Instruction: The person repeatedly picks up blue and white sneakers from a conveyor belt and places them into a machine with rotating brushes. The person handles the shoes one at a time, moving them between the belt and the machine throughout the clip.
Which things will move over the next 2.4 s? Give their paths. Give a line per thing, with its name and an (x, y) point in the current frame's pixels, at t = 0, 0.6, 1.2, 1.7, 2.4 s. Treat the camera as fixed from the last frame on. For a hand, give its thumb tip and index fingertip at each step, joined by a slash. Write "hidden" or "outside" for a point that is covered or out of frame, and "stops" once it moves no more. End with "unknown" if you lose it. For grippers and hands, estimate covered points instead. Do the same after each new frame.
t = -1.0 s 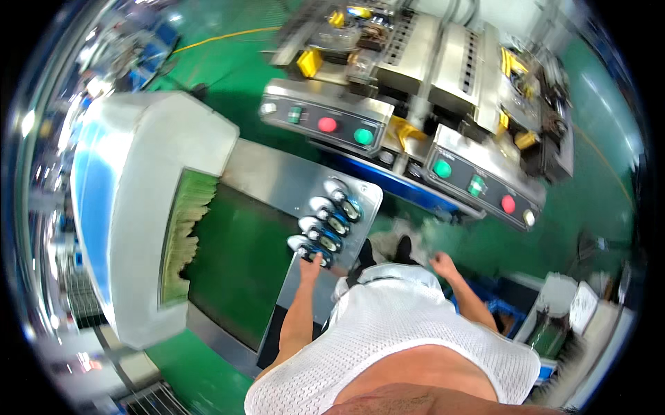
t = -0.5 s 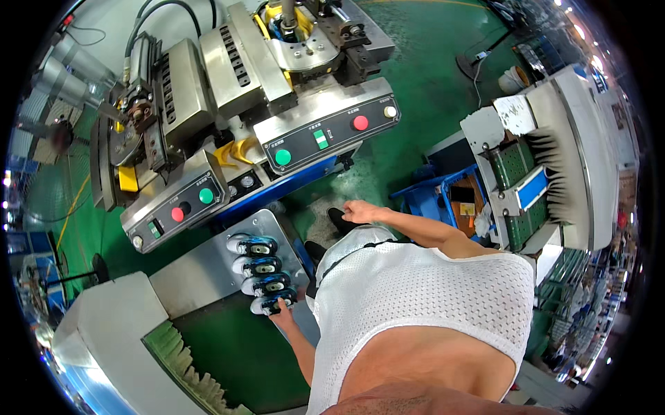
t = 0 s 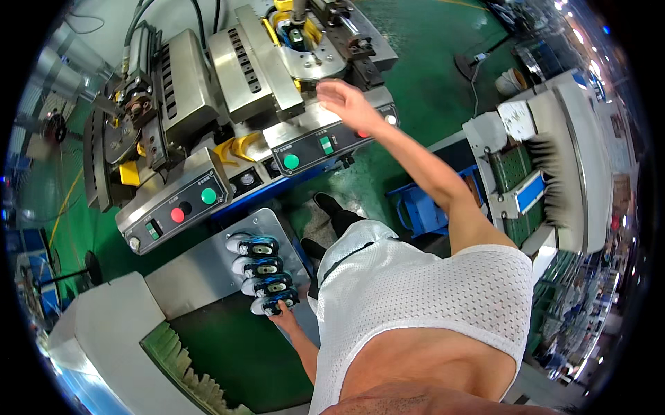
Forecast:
blue and white sneaker: (295, 36) (300, 32) (288, 130) (263, 350) (274, 326)
left hand: (280, 300)/(268, 307) (348, 308)/(347, 322) (299, 321)/(295, 325) (283, 345)/(282, 341) (275, 318)/(270, 321)
right hand: (322, 105)/(321, 86) (291, 38)/(297, 34) (295, 108)/(300, 106) (284, 333)/(266, 326) (321, 249)/(316, 240)

